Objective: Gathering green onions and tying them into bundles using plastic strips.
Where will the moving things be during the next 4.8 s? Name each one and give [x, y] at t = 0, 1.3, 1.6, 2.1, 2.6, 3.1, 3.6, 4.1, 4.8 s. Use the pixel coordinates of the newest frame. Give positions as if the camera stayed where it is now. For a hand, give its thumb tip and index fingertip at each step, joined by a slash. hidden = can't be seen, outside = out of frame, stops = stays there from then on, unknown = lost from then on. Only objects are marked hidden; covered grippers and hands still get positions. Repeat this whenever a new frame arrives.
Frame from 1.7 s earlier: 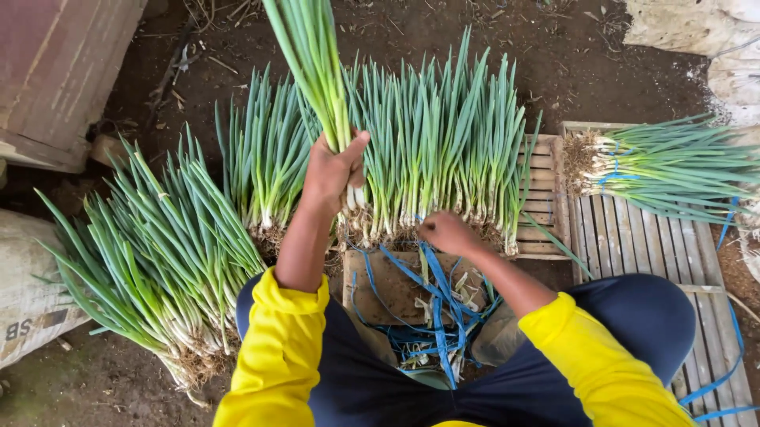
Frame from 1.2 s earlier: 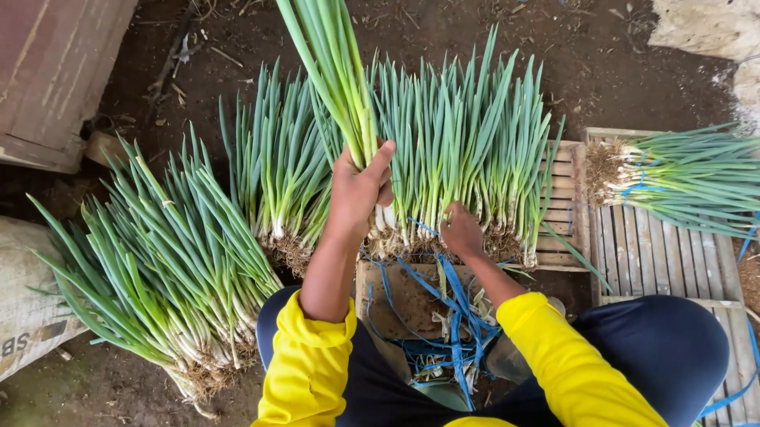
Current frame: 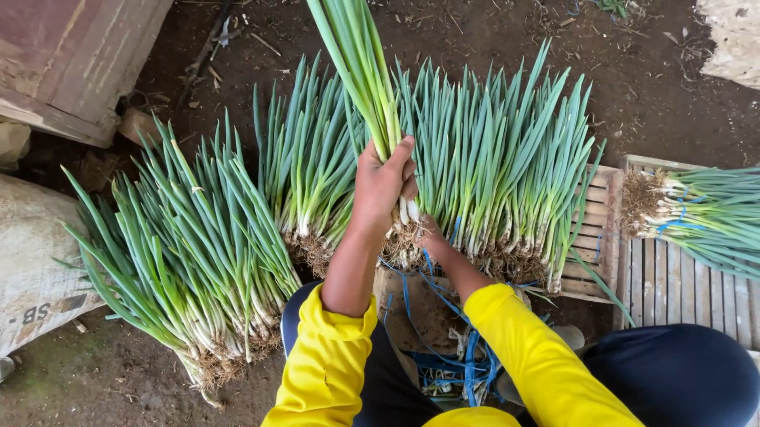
bunch of green onions: [372, 95] [465, 144] [429, 150] [395, 141] [394, 125] [400, 127] [363, 121] [361, 100] [369, 117]
blue plastic strip: [456, 229] [511, 259] [532, 302] [492, 266] [471, 247] [459, 236] [430, 242] [437, 242] [428, 244]
left hand: [406, 135]/[406, 144] [506, 214]/[452, 199] [478, 200]/[428, 187] [434, 182]/[433, 174] [433, 165]/[404, 144] [421, 156]/[398, 132] [399, 141]/[352, 117] [398, 130]/[359, 104] [404, 135]/[364, 110]
right hand: [426, 212]/[424, 212] [480, 259]/[491, 223] [504, 235]/[502, 210] [423, 244]/[421, 258] [406, 219]/[405, 209] [410, 243]/[417, 216] [362, 242]/[368, 227] [344, 242]/[344, 216] [395, 229]/[383, 225]

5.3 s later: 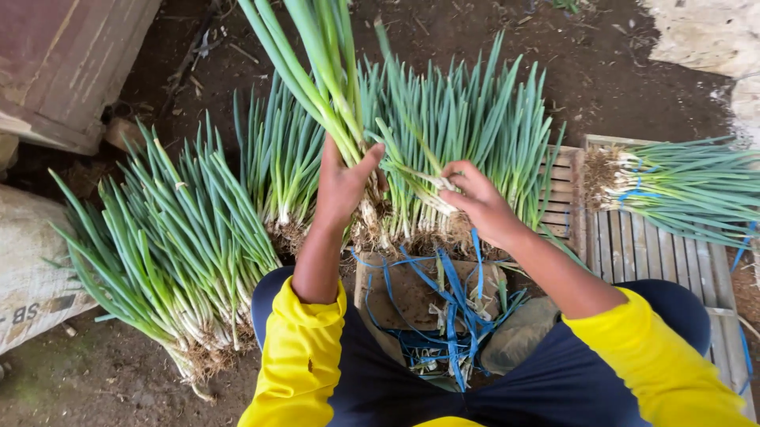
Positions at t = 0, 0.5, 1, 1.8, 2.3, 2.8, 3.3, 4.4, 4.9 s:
bunch of green onions: [336, 107] [411, 131] [394, 127] [421, 132] [404, 135] [424, 132] [431, 140] [518, 151] [523, 151]
blue plastic strip: [475, 237] [478, 204] [504, 223] [487, 225] [505, 254] [480, 232] [494, 223] [493, 271] [502, 266]
left hand: [385, 146]/[336, 119] [452, 179]/[401, 172] [442, 186]/[393, 170] [462, 203]/[439, 157] [441, 188]/[403, 173] [434, 190]/[415, 160] [458, 206]/[422, 158] [471, 248]/[467, 194] [463, 224]/[473, 189]
right hand: [439, 199]/[440, 178] [464, 243]/[464, 225] [477, 220]/[478, 203] [452, 229]/[457, 216] [483, 203]/[478, 197] [454, 227]/[455, 218] [458, 219]/[464, 203] [465, 210]/[476, 231] [484, 197]/[489, 225]

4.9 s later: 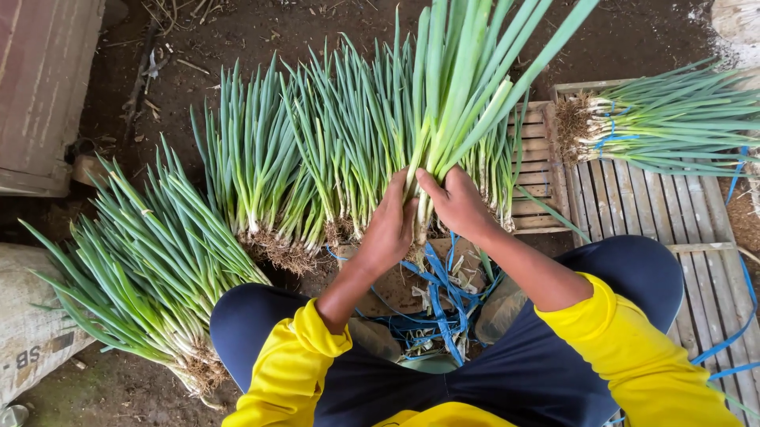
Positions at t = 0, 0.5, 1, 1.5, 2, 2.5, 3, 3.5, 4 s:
bunch of green onions: [454, 119] [465, 120] [459, 118] [454, 111] [446, 127] [445, 129] [437, 136] [337, 130] [321, 138]
blue plastic strip: [452, 241] [457, 235] [464, 229] [453, 230] [461, 224] [457, 242] [456, 235] [443, 205] [436, 199]
left hand: [408, 205]/[410, 167] [395, 203]/[400, 163] [400, 216]/[415, 169] [430, 224]/[421, 171] [431, 232]/[426, 174] [446, 250]/[421, 195] [445, 223]/[424, 198] [400, 175]/[403, 178] [405, 184]/[396, 178]
right hand: [424, 174]/[435, 201] [431, 167]/[438, 193] [433, 173]/[435, 194] [430, 177]/[425, 174] [416, 174]/[422, 163] [430, 166]/[445, 187] [425, 163]/[428, 186] [446, 184]/[440, 165] [437, 198]/[432, 184]

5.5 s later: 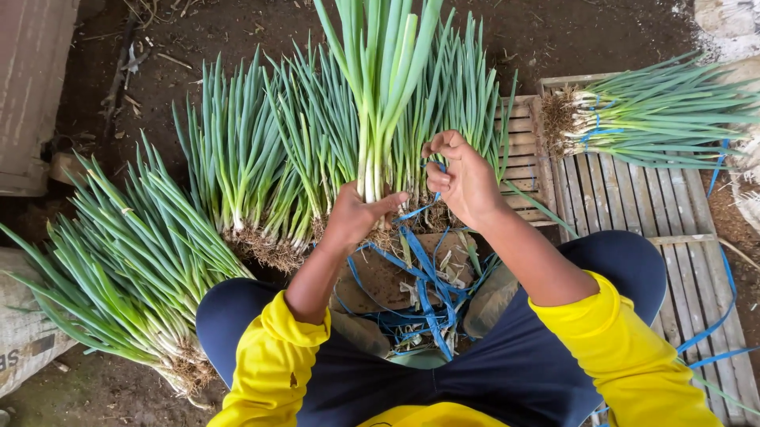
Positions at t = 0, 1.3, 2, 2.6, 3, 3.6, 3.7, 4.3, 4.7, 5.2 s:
bunch of green onions: [380, 113] [387, 114] [436, 121] [439, 129] [450, 135] [388, 113] [386, 115] [399, 158] [401, 159] [405, 162]
blue plastic strip: [437, 193] [438, 161] [382, 181] [383, 185] [382, 199] [373, 181] [375, 182] [405, 234] [392, 236] [392, 233]
left hand: [398, 200]/[386, 198] [402, 202]/[400, 201] [417, 206]/[392, 173] [422, 220]/[394, 159] [424, 230]/[400, 160] [392, 185]/[398, 177] [389, 182]/[396, 179] [390, 223]/[405, 242] [385, 227]/[405, 245] [391, 229]/[394, 251]
right hand: [442, 152]/[432, 141] [432, 151]/[420, 148] [403, 177]/[406, 198] [405, 186]/[401, 187] [409, 191]/[399, 182] [417, 186]/[418, 181] [419, 189]/[419, 183] [403, 241]/[410, 229] [395, 242]/[403, 228] [399, 242]/[400, 234]

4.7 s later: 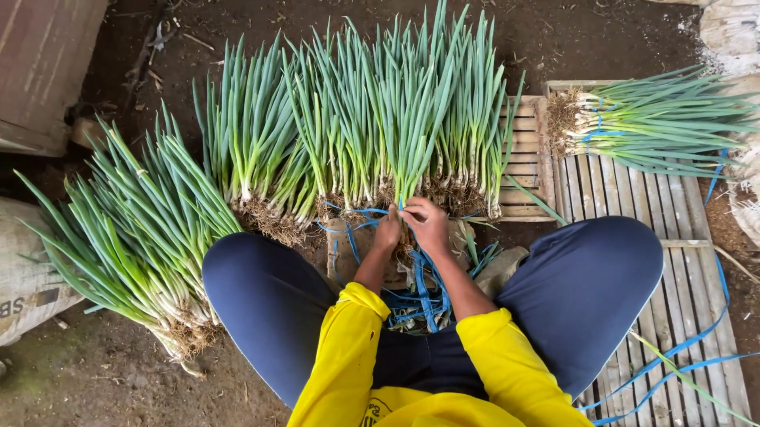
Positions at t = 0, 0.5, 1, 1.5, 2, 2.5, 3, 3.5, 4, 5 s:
bunch of green onions: [411, 136] [419, 142] [411, 142] [419, 134] [430, 130] [432, 124] [414, 126] [411, 127] [411, 134] [391, 145]
blue plastic strip: [397, 210] [396, 210] [393, 204] [391, 203] [413, 202] [418, 208] [420, 205] [411, 189] [417, 207] [410, 204]
left hand: [391, 203]/[408, 224] [396, 209]/[397, 230] [393, 216]/[392, 215] [393, 208]/[392, 208] [401, 205]/[395, 206] [404, 207]/[406, 194] [397, 211]/[401, 207] [399, 214]/[405, 212] [402, 212]/[408, 208] [406, 202]/[407, 201]
right hand: [400, 212]/[408, 200] [403, 215]/[405, 208] [404, 211]/[404, 205] [405, 207]/[401, 200] [414, 212]/[408, 212] [411, 209]/[414, 218] [411, 203]/[418, 216] [411, 201]/[413, 195] [406, 212]/[417, 200] [413, 209]/[414, 207]

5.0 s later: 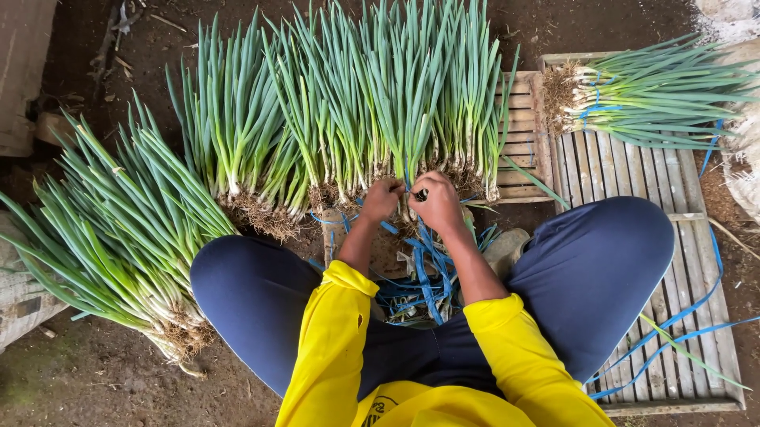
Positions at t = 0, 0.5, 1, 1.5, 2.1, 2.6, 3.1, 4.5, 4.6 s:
blue plastic strip: [407, 189] [418, 189] [406, 194] [392, 203] stops
left hand: [403, 187]/[404, 185] [403, 188]/[404, 187] [394, 195]/[396, 194] [377, 201]/[380, 200] [369, 201]/[372, 203] [373, 202]/[373, 208] stops
right hand: [412, 194]/[412, 191] [437, 184]/[436, 175] [401, 197]/[399, 191] [388, 209]/[386, 204] [394, 211]/[394, 207] [399, 213]/[399, 210] [399, 212]/[399, 211] [389, 202]/[391, 199] [387, 204]/[389, 199]

